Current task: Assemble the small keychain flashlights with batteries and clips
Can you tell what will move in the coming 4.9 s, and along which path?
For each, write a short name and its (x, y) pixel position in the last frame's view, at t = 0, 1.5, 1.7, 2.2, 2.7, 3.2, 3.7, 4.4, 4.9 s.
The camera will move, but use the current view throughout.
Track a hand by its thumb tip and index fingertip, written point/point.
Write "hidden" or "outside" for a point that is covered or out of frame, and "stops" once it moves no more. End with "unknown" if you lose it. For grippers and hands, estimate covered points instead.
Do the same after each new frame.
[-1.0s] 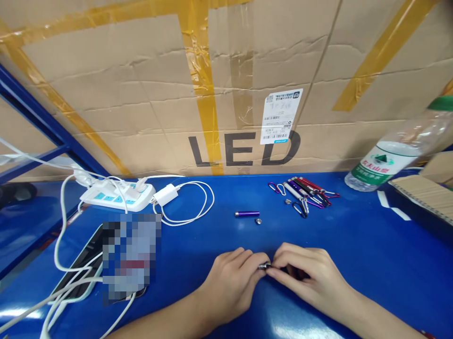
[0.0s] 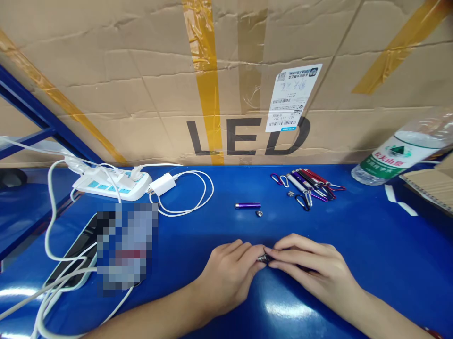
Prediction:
left hand: (262, 260)/(266, 257) (259, 259)/(268, 258) (262, 261)/(269, 263) (264, 264)/(270, 262) (263, 257)/(268, 250) (261, 257)/(267, 251) (260, 256)/(265, 251) (261, 263)/(267, 268) (261, 256)/(263, 255)
right hand: (276, 259)/(265, 256) (278, 256)/(269, 267) (273, 259)/(272, 274) (266, 267)/(289, 280) (271, 254)/(262, 248) (272, 258)/(262, 249) (272, 257)/(263, 253) (274, 260)/(278, 279) (268, 258)/(270, 264)

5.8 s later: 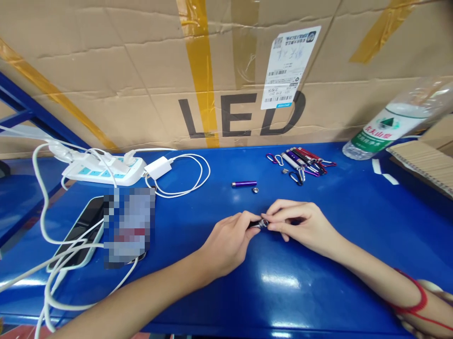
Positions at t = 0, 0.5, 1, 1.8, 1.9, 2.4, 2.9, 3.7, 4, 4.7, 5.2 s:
black mini flashlight body: (255, 224) (258, 228) (258, 228) (255, 220) (255, 219) (259, 229) (257, 225) (251, 219) (248, 217) (243, 211) (243, 208)
small silver end cap: (263, 223) (265, 227) (264, 226) (264, 219) (264, 219) (265, 228) (263, 225) (259, 220) (255, 217) (248, 210) (252, 210)
left hand: (254, 226)/(259, 227) (258, 229)/(256, 236) (256, 226)/(258, 234) (260, 224)/(266, 215) (256, 223)/(265, 218) (258, 229)/(262, 236) (256, 224)/(268, 222) (250, 218)/(263, 224) (250, 218)/(262, 224) (243, 211)/(251, 207) (247, 209)/(251, 203)
right hand: (266, 226)/(262, 226) (265, 230)/(269, 236) (260, 228)/(278, 236) (264, 223)/(266, 223) (263, 222)/(266, 222) (261, 232)/(277, 238) (257, 226)/(270, 234) (265, 217)/(261, 227) (263, 215)/(263, 224) (243, 211)/(259, 216) (246, 207)/(255, 211)

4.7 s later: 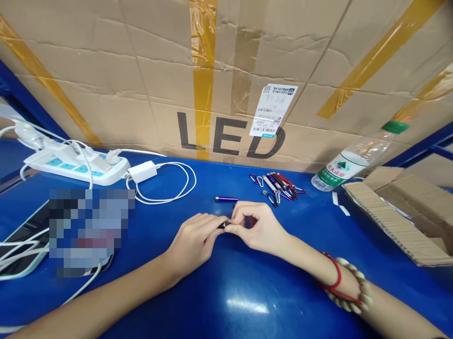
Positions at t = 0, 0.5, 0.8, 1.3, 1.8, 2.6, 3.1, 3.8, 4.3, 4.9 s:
black mini flashlight body: (222, 225) (222, 223) (227, 225) (231, 237) (224, 225) (229, 243) (225, 233) (221, 225) stops
small silver end cap: (236, 206) (236, 206) (236, 206) (236, 206) (236, 206) (236, 206) (236, 206) (236, 206) (236, 213) (239, 216)
small silver end cap: (226, 224) (230, 225) (232, 225) (235, 236) (229, 225) (238, 244) (232, 234) hidden hidden hidden
left hand: (222, 225)/(230, 222) (226, 224)/(230, 218) (227, 225)/(234, 224) (231, 238)/(243, 233) (224, 225)/(233, 228) (233, 245)/(239, 247) (225, 233)/(231, 232) (226, 225)/(230, 228) (224, 224)/(229, 225) (224, 225)/(228, 230)
right hand: (222, 225)/(236, 232) (225, 221)/(233, 226) (228, 231)/(240, 223) (231, 246)/(247, 221) (229, 227)/(230, 221) (243, 237)/(243, 249) (229, 235)/(247, 239) (240, 206)/(242, 203) (236, 216)/(236, 214) (235, 223)/(237, 217)

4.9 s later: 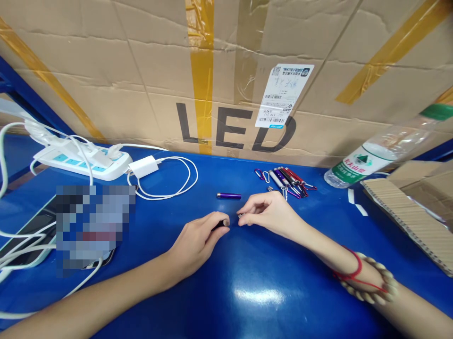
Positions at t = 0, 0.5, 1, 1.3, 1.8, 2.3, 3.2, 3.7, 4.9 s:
black mini flashlight body: (220, 223) (219, 223) (226, 225) (226, 226) (230, 238) (229, 235) (222, 223) (224, 226) (226, 230)
small silver end cap: (240, 216) (273, 178) (234, 222) (233, 225) (238, 238) (235, 235) (231, 222) (231, 226) hidden
left hand: (224, 224)/(228, 229) (221, 225)/(227, 223) (223, 226)/(233, 228) (222, 228)/(234, 227) (231, 240)/(243, 243) (228, 237)/(238, 233) (222, 224)/(235, 217) (223, 227)/(235, 226) (224, 231)/(239, 222)
right hand: (235, 223)/(238, 217) (273, 176)/(273, 174) (239, 221)/(234, 221) (240, 226)/(234, 231) (247, 238)/(245, 248) (231, 245)/(248, 246) (231, 227)/(233, 214) (236, 229)/(232, 226) (227, 232)/(238, 236)

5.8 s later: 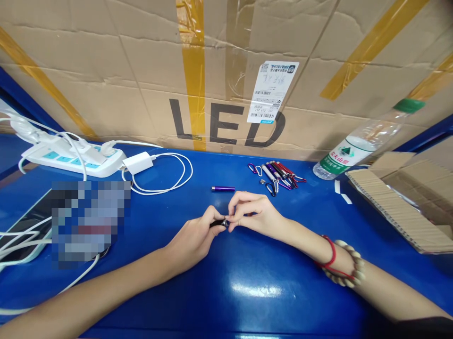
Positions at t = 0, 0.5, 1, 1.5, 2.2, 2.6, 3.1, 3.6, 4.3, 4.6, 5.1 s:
black mini flashlight body: (217, 223) (217, 221) (214, 216) (219, 216) (214, 211) (214, 215) (274, 206) hidden hidden hidden hidden
purple mini flashlight body: (223, 188) (223, 188) (223, 188) (223, 188) (223, 188) (223, 188) (223, 188) (223, 188) (222, 186) (237, 186) hidden
small silver end cap: (226, 223) (224, 230) (222, 237) (220, 244) (217, 231) hidden hidden hidden hidden hidden hidden
left hand: (218, 224)/(223, 226) (220, 222)/(218, 225) (216, 217)/(217, 197) (215, 216)/(220, 200) (213, 212)/(224, 204) (218, 217)/(220, 197) (225, 225)/(222, 200) (225, 225)/(229, 208) (223, 224)/(232, 218) (223, 224)/(232, 218) (225, 227)/(235, 222)
right hand: (229, 224)/(230, 229) (218, 219)/(234, 226) (219, 208)/(212, 217) (216, 235)/(206, 214) (216, 234)/(214, 232) (228, 194)/(215, 197) (280, 182)/(275, 199) (391, 173)/(393, 187) (226, 191)/(225, 185) (248, 183)/(244, 182) (434, 181)/(427, 184)

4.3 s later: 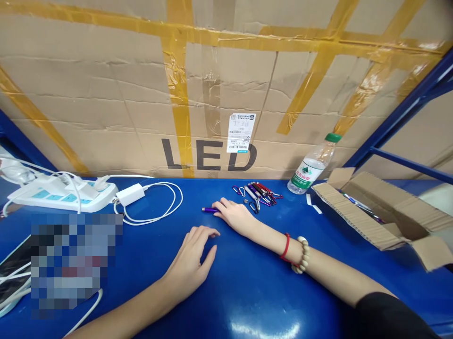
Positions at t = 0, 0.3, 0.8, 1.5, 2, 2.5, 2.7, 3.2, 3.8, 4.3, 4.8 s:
purple mini flashlight body: (211, 209) (224, 208) hidden hidden hidden hidden hidden hidden hidden hidden hidden
small silver end cap: (246, 201) (246, 201) (246, 201) (266, 191) (281, 184) hidden hidden hidden hidden hidden hidden
bunch of small carabiner clips: (239, 190) (239, 190) (239, 190) (239, 190) (239, 190) (239, 190) (239, 190) (237, 191) (230, 211) (231, 216) hidden
right hand: (214, 214)/(214, 208) (232, 204)/(229, 203) (368, 189)/(366, 192) (246, 204)/(241, 203) (283, 182)/(281, 188) unknown

